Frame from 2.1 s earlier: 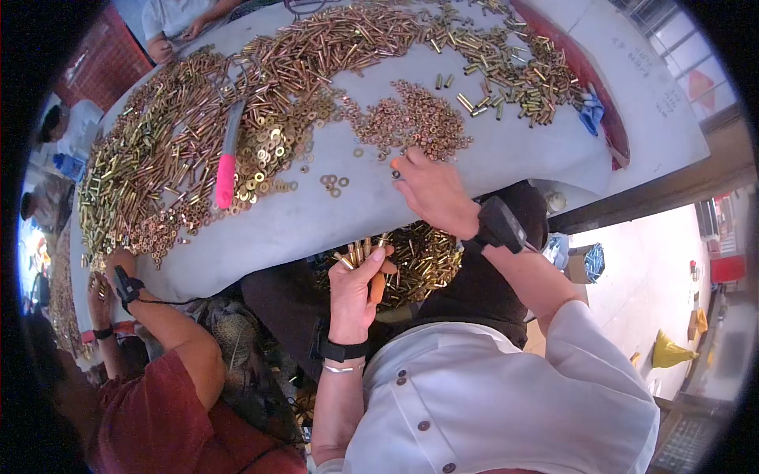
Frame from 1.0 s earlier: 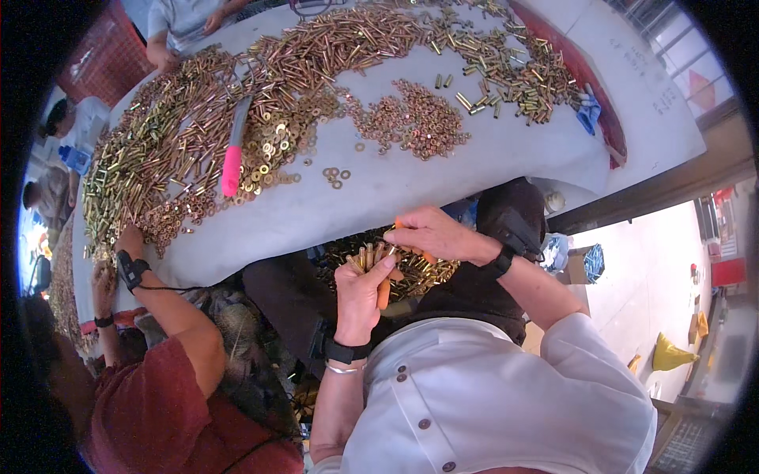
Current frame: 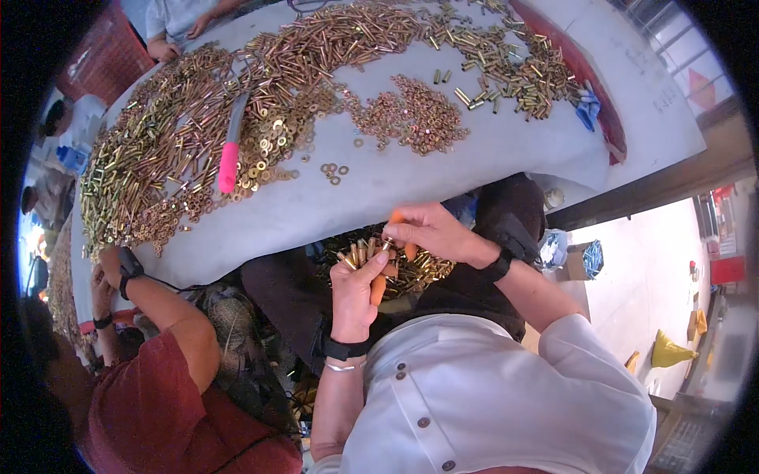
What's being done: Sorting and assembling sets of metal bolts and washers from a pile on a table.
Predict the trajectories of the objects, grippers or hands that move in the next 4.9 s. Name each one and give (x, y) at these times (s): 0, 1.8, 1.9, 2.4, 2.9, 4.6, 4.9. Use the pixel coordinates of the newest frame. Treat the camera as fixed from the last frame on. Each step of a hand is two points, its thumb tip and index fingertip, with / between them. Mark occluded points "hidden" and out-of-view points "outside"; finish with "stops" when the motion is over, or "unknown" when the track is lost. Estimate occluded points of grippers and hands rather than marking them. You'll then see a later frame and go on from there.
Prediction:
bunch of brass sleeve bolts: (362, 252) (364, 254) (364, 255) (342, 252) (343, 246) (347, 249) (360, 248)
flat brass washer: (343, 169) (343, 169) (343, 169) (342, 171) (354, 214) (365, 233) (370, 235)
left hand: (386, 251)/(386, 250) (387, 255)/(387, 248) (387, 256)/(387, 248) (364, 247)/(370, 246) (362, 241)/(372, 239) (367, 242)/(374, 241) (380, 245)/(385, 248)
right hand: (388, 224)/(394, 242) (387, 234)/(392, 246) (384, 233)/(391, 244) (354, 178)/(359, 171) (364, 214)/(364, 211) (372, 230)/(367, 227) (382, 234)/(390, 231)

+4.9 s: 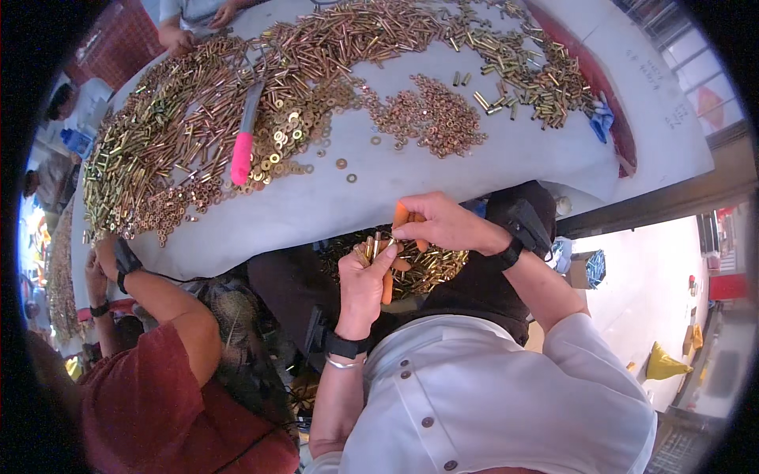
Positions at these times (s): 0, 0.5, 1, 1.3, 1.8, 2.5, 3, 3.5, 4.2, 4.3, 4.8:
bunch of brass sleeve bolts: (372, 248) (368, 246) (368, 249) (370, 250) (384, 256) (385, 255) (369, 255) (398, 272) (355, 245) stops
flat brass washer: (351, 178) (351, 178) (351, 178) (351, 178) (351, 178) (351, 178) (351, 178) (351, 178) (351, 178) (353, 185) (366, 220)
left hand: (393, 246)/(398, 249) (389, 244)/(394, 243) (393, 248)/(397, 249) (395, 246)/(401, 250) (407, 251)/(414, 252) (406, 254)/(413, 256) (394, 249)/(401, 257) (422, 274)/(431, 278) (363, 245)/(377, 244) (360, 244)/(373, 242) (363, 239)/(372, 238)
right hand: (397, 234)/(403, 232) (388, 217)/(403, 244) (420, 203)/(408, 193) (414, 215)/(401, 206) (406, 236)/(413, 239) (407, 237)/(412, 243) (406, 240)/(410, 230) (393, 264)/(397, 264) (361, 189)/(360, 179) (357, 185)/(357, 176) (373, 218)/(369, 212)

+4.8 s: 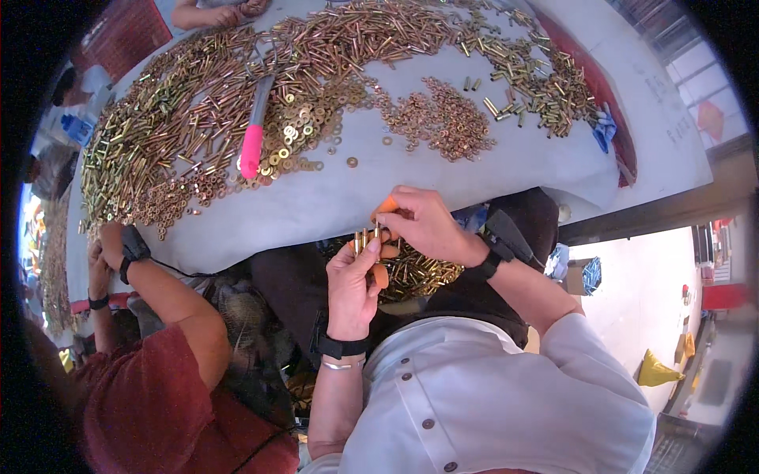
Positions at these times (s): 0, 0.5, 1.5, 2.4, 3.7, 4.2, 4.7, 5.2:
bunch of brass sleeve bolts: (365, 241) (373, 240) (380, 243) (375, 238) (396, 252) (398, 258) stops
left hand: (374, 239)/(382, 238) (382, 239)/(389, 239) (391, 243)/(398, 244) (385, 238)/(392, 237) (408, 256)/(408, 254) (410, 265)/(410, 260) stops
right hand: (384, 219)/(380, 213) (390, 206)/(390, 200) (392, 232)/(386, 227) (425, 167)/(429, 166) (416, 235)/(416, 237) (414, 240)/(420, 249) (419, 242)/(431, 256) (422, 243)/(427, 258)

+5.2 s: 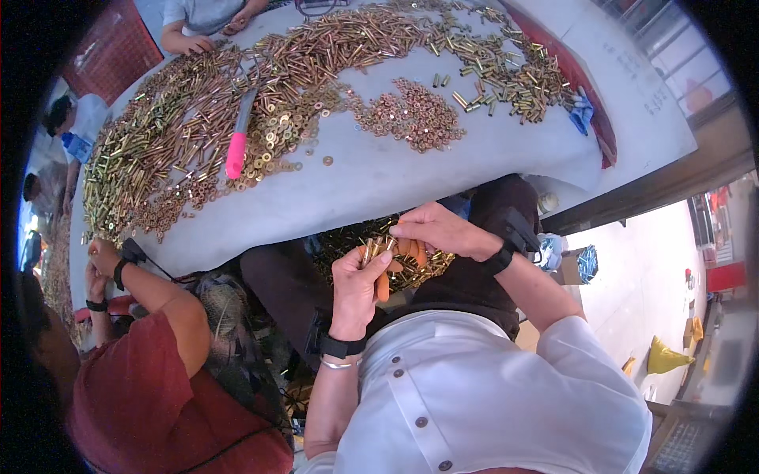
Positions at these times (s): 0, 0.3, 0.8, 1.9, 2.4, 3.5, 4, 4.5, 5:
bunch of brass sleeve bolts: (376, 249) (379, 251) (372, 248) (372, 247) (370, 244) (352, 229) (356, 230) (356, 232) (364, 239)
small copper hex nut: hidden hidden hidden hidden hidden (378, 150) (362, 218) (361, 219) (367, 224)
left hand: (388, 256)/(389, 251) (389, 259)/(390, 254) (382, 252)/(384, 246) (383, 250)/(386, 249) (380, 246)/(385, 246) (364, 228)/(374, 231) (368, 227)/(378, 230) (369, 233)/(378, 232) (380, 239)/(385, 241)
right hand: (394, 230)/(402, 245) (390, 228)/(399, 242) (412, 207)/(395, 204) (392, 230)/(395, 237) (390, 230)/(393, 233) (385, 156)/(385, 150) (363, 210)/(362, 211) (367, 219)/(357, 214) (370, 223)/(380, 224)

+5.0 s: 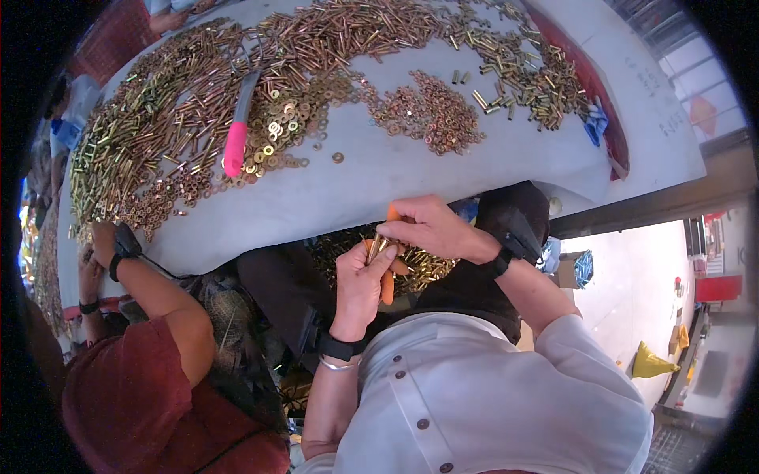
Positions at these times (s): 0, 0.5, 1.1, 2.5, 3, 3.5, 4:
bunch of brass sleeve bolts: (376, 246) (377, 246) (373, 249) (381, 256) (380, 257) (366, 253) (336, 241)
left hand: (394, 248)/(398, 250) (391, 250)/(397, 251) (387, 248)/(394, 252) (396, 257)/(402, 259) (394, 261)/(398, 259) (379, 249)/(390, 249) (344, 237)/(362, 238)
right hand: (384, 231)/(393, 230) (395, 224)/(405, 233) (413, 205)/(402, 195) (399, 249)/(400, 241) (397, 245)/(398, 244) (390, 230)/(402, 235) (348, 162)/(349, 156)

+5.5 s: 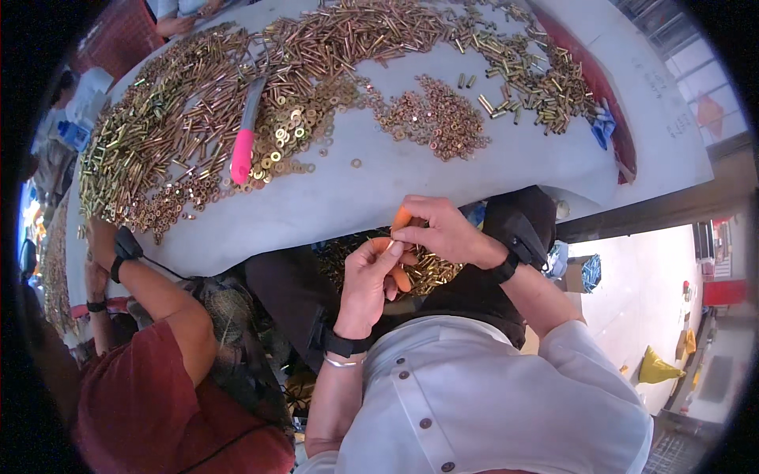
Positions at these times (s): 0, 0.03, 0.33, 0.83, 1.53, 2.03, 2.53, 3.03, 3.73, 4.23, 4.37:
bunch of brass sleeve bolts: (391, 244) (392, 243) (395, 236) (378, 229) (380, 230) (379, 232) (381, 227) (395, 242) (426, 249) (414, 253) (413, 259)
small copper hex nut: hidden hidden hidden hidden hidden (397, 152) (383, 217) (399, 230) (410, 240) (418, 248) (420, 250)
left hand: (398, 244)/(406, 249) (397, 243)/(405, 248) (398, 242)/(408, 247) (382, 236)/(392, 237) (383, 236)/(392, 238) (382, 237)/(391, 242) (385, 232)/(393, 237) (401, 243)/(404, 248) (427, 253)/(429, 261) (415, 260)/(415, 261) (419, 265)/(421, 268)
right hand: (399, 236)/(404, 231) (400, 235)/(406, 229) (400, 225)/(407, 225) (404, 142)/(405, 132) (400, 144)/(405, 135) (402, 160)/(405, 153) (389, 220)/(382, 214) (406, 230)/(405, 229) (433, 236)/(442, 244) (419, 239)/(427, 247) (423, 245)/(427, 253)

